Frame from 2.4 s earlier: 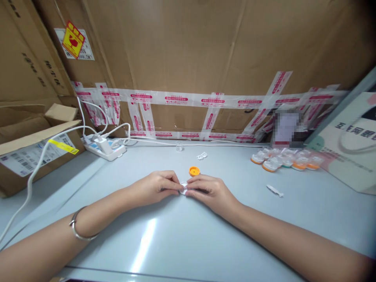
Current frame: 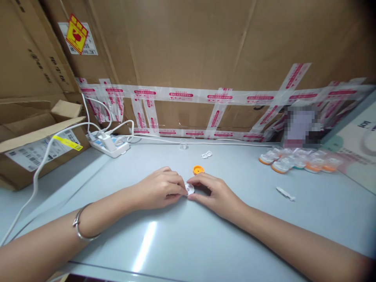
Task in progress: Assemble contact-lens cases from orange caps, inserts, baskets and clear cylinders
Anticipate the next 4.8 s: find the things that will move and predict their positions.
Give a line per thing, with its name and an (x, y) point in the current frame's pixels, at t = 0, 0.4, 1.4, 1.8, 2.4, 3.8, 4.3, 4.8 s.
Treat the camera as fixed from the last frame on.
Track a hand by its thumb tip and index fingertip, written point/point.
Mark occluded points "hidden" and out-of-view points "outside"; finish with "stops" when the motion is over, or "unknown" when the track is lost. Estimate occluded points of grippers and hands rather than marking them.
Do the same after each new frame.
small white gear insert: (134, 187) (134, 187) (189, 185) (190, 185) (190, 188) (189, 191) hidden hidden
left hand: (181, 194)/(188, 197) (161, 178)/(163, 177) (189, 183)/(185, 175) (190, 186)/(192, 188) (194, 200)/(190, 189) (192, 202)/(190, 188) (191, 201)/(190, 189) (188, 201)/(191, 188)
right hand: (189, 197)/(187, 187) (188, 199)/(187, 187) (202, 190)/(193, 188) (196, 189)/(190, 186) (196, 190)/(192, 190) (196, 198)/(190, 195) (197, 201)/(192, 198) (206, 170)/(202, 166)

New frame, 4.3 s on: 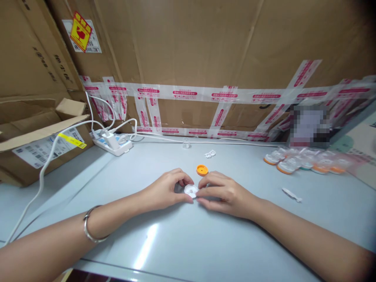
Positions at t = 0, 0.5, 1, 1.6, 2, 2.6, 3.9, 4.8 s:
white round base: (191, 191) (191, 191) (193, 194) (193, 194) (193, 194) (193, 194) (191, 198) (198, 183)
orange cap: (202, 170) (202, 170) (205, 164) (198, 181) (199, 174) (196, 183) (192, 193) (198, 181)
left hand: (196, 201)/(195, 188) (192, 201)/(195, 188) (195, 190)/(194, 174) (197, 190)/(202, 173) (195, 192)/(198, 167) (191, 188)/(190, 192) (186, 192)/(201, 196) (193, 188)/(202, 184)
right hand: (202, 201)/(196, 198) (211, 169)/(207, 166) (207, 167)/(203, 165) (204, 171)/(195, 184) (204, 176)/(202, 175) (199, 189)/(203, 173) (193, 202)/(192, 190) (200, 183)/(194, 175)

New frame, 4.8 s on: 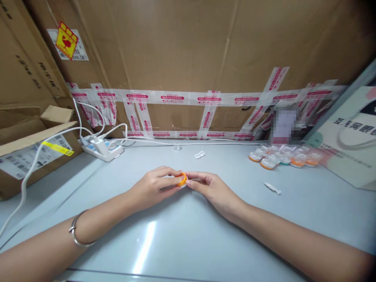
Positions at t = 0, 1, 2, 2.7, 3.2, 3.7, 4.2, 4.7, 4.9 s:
white round base: (183, 182) (184, 177) (178, 189) stops
orange cap: (182, 179) (180, 177) (176, 184) (172, 184) stops
white basket holder stem: (272, 188) (272, 188) (265, 182) (172, 156) (157, 163) (159, 160) (165, 165) (168, 169) (166, 165)
white lens basket: (197, 156) (197, 156) (197, 156) (197, 156) (197, 156) (198, 155) (185, 166) (177, 166) (176, 167)
left hand: (179, 187)/(187, 183) (179, 184)/(186, 171) (180, 192)/(185, 178) (175, 178)/(176, 157) (167, 174)/(171, 155) (168, 171)/(171, 156) (170, 175)/(175, 160) (173, 178)/(179, 163) (172, 178)/(176, 158)
right hand: (185, 182)/(180, 175) (189, 177)/(184, 177) (266, 179)/(271, 175) (182, 160)/(179, 163) (166, 167)/(166, 173) (200, 157)/(195, 156) (187, 167)/(186, 168) (176, 168)/(182, 156) (176, 166)/(182, 155)

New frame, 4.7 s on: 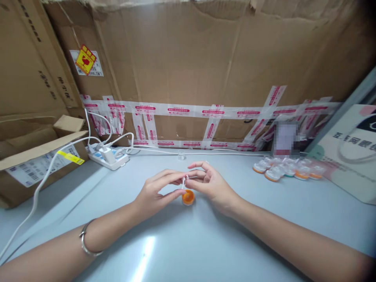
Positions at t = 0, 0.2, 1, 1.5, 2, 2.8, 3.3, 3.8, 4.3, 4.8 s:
white basket holder stem: (183, 183) (182, 180) (182, 186) (183, 187) (173, 174) (181, 180) (183, 182) (182, 184) (183, 186) (186, 186)
white lens basket: (187, 179) (185, 179) (185, 184) (185, 186) (175, 172) hidden hidden hidden hidden hidden
white lens basket: (206, 163) (206, 163) (206, 163) (206, 163) (205, 164) (184, 178) (185, 180) (185, 183) (186, 183) (188, 184)
left hand: (183, 191)/(189, 176) (182, 190)/(186, 171) (185, 193)/(187, 180) (187, 197)/(189, 180) (176, 181)/(179, 167) (179, 186)/(185, 172) (183, 190)/(186, 176) (183, 190)/(186, 179) (184, 192)/(188, 180) (188, 194)/(189, 182)
right hand: (186, 180)/(190, 168) (186, 179)/(190, 167) (185, 185)/(183, 170) (183, 186)/(184, 174) (205, 160)/(208, 158) (185, 180)/(178, 173) (185, 179)/(184, 173) (186, 180)/(186, 177) (183, 187)/(187, 180) (183, 185)/(191, 174)

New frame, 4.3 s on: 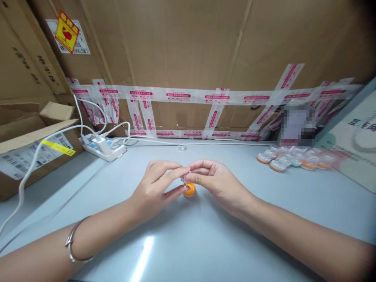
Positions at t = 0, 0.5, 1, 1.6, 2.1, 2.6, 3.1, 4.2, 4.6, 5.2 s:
white basket holder stem: (184, 180) (189, 180) (185, 176) (185, 176) (184, 176) (195, 161) (193, 182) stops
white lens basket: (188, 175) (190, 176) (186, 173) (186, 173) (185, 173) (195, 160) (194, 181) stops
left hand: (185, 184)/(190, 172) (189, 187)/(191, 174) (186, 184)/(190, 167) (186, 183)/(188, 167) (188, 185)/(188, 170) (190, 205)/(187, 183) (194, 195)/(192, 184) (195, 195)/(195, 185) stops
right hand: (184, 180)/(189, 172) (184, 178)/(193, 165) (191, 171)/(188, 163) (190, 172)/(186, 164) (187, 175)/(186, 171) (194, 163)/(192, 156) (193, 183)/(187, 178) (193, 183)/(191, 184) stops

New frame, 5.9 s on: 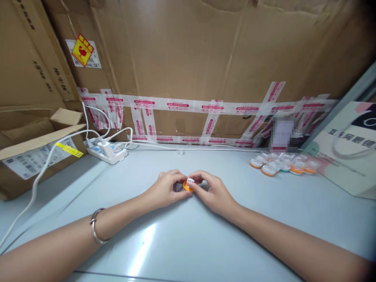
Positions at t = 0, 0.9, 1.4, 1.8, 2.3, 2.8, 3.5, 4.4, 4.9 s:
white round base: hidden hidden hidden hidden hidden hidden hidden (186, 180) (194, 182)
orange cap: (188, 186) (187, 185) (188, 185) (188, 185) (188, 185) (187, 185) (187, 186) (186, 177) (191, 179)
white basket holder stem: (190, 182) (193, 182) (192, 179) (192, 178) (189, 179) (189, 179) (188, 181) (183, 170) (184, 173)
white lens basket: (191, 181) (194, 181) (193, 176) (193, 177) (190, 178) (190, 177) (188, 180) (183, 170) (184, 173)
left hand: (192, 192)/(193, 185) (192, 189)/(197, 177) (192, 191)/(196, 171) (193, 195)/(189, 181) (191, 191)/(188, 183) (191, 191)/(189, 184) (190, 191)/(188, 184) (190, 182)/(190, 179) (190, 186)/(194, 179)
right hand: (191, 185)/(187, 183) (191, 185)/(193, 182) (191, 180)/(188, 177) (191, 178)/(188, 175) (190, 180)/(184, 177) (189, 179)/(186, 177) (190, 182)/(185, 179) (198, 170)/(195, 160) (191, 185)/(194, 184)

